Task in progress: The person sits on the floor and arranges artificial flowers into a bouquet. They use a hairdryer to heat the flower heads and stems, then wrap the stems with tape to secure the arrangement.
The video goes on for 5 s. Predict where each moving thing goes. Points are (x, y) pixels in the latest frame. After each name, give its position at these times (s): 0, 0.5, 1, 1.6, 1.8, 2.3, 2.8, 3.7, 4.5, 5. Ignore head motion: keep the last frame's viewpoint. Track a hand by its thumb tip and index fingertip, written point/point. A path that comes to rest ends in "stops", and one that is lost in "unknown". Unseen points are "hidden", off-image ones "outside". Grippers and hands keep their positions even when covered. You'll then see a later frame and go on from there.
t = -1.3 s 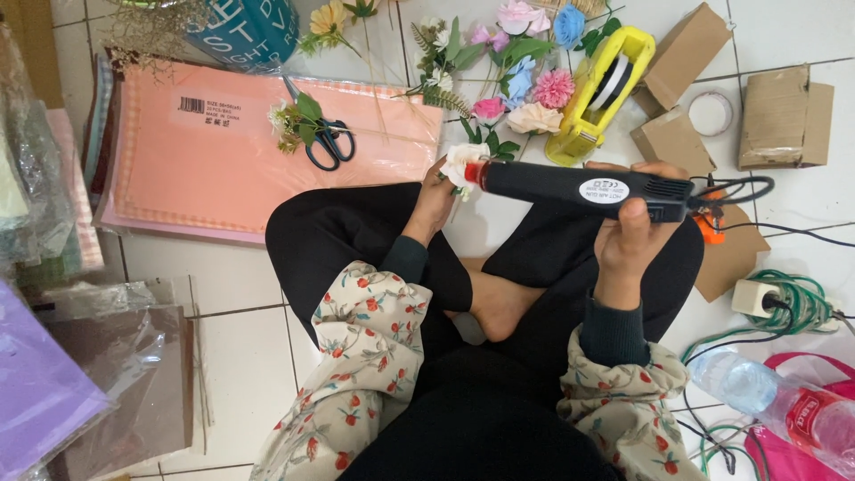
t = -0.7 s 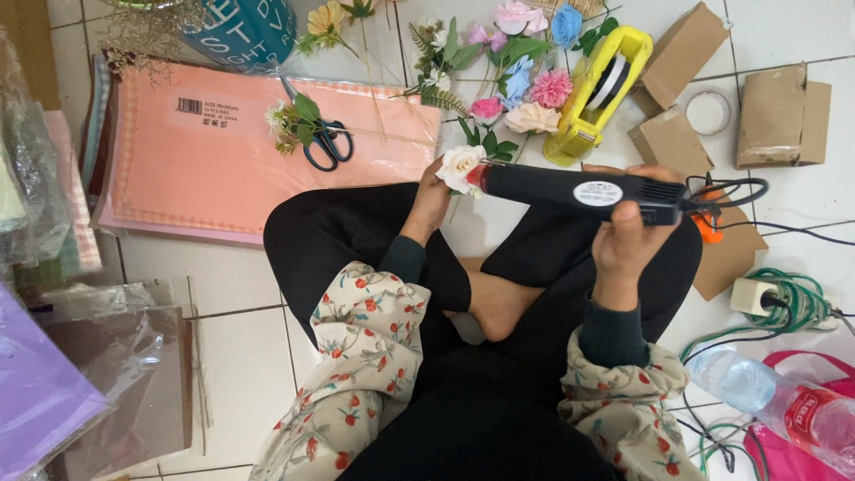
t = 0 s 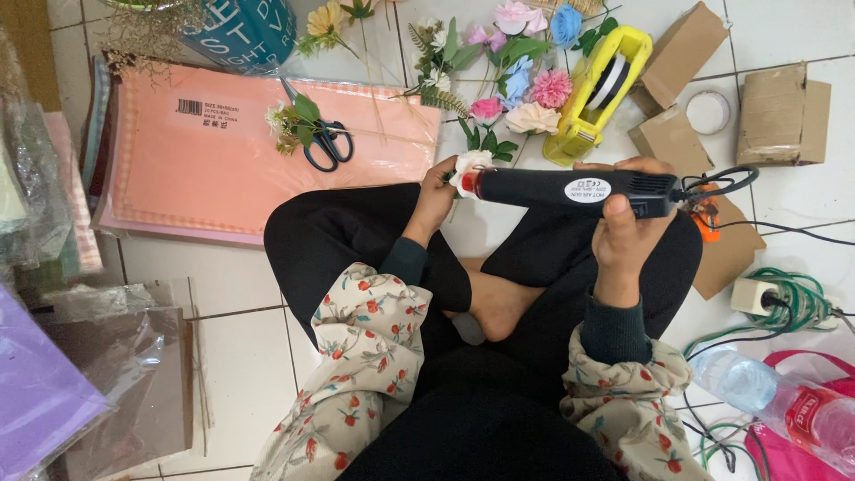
black heat gun with red nozzle: (572, 188) (584, 184) (577, 180) (587, 174) (572, 189) (591, 175) (593, 175) (587, 184) (574, 181) (585, 175)
left hand: (474, 169)/(478, 156) (472, 167)/(475, 150) (470, 168)/(472, 150) (467, 171)/(468, 153) (467, 167)/(466, 148) (471, 172)/(472, 155) (478, 177)/(484, 162) stops
right hand: (614, 194)/(621, 169) (619, 186)/(630, 164) (608, 189)/(622, 166) (619, 182)/(634, 158) (611, 197)/(621, 172) (624, 181)/(637, 158) (631, 184)/(644, 159) (618, 184)/(634, 157) (611, 193)/(627, 170) (620, 182)/(630, 158)

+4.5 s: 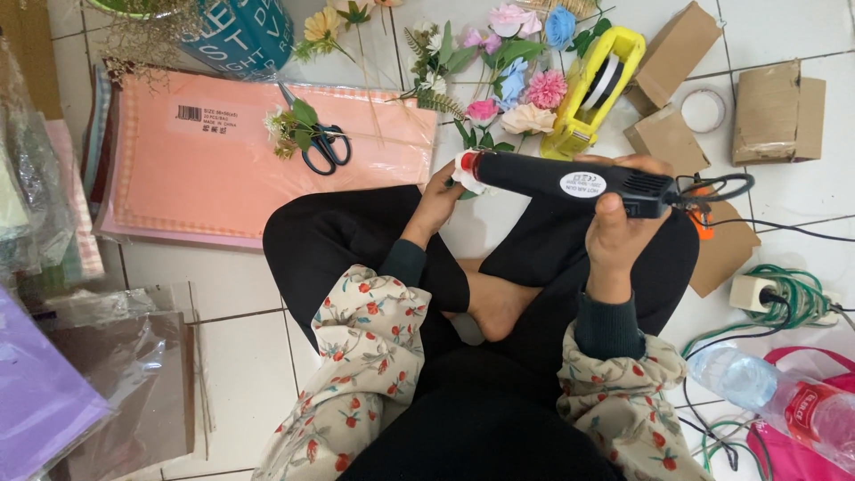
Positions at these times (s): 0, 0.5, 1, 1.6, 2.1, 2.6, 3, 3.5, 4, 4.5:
black heat gun with red nozzle: (568, 180) (578, 174) (585, 172) (610, 166) (536, 186) (528, 178) stops
white artificial rose with leaves: (466, 175) (471, 176) (478, 174) (458, 163) (429, 142) (436, 139) (459, 147) (464, 139) (404, 120) (392, 121)
left hand: (473, 179)/(473, 152) (474, 185)/(477, 157) (474, 184)/(477, 158) (449, 187)/(451, 154) (428, 152)/(444, 151) (454, 163)/(453, 151) (486, 169)/(487, 169) (471, 175)/(477, 184) (420, 158)/(430, 159) (424, 157)/(428, 155)
right hand: (604, 192)/(620, 169) (612, 180)/(623, 157) (612, 179)/(625, 154) (716, 170)/(677, 148) (605, 154)/(582, 171) (554, 171)/(580, 169) (479, 193)/(469, 199) (478, 186)/(469, 186) (444, 182)/(438, 177) (488, 137)/(480, 125)

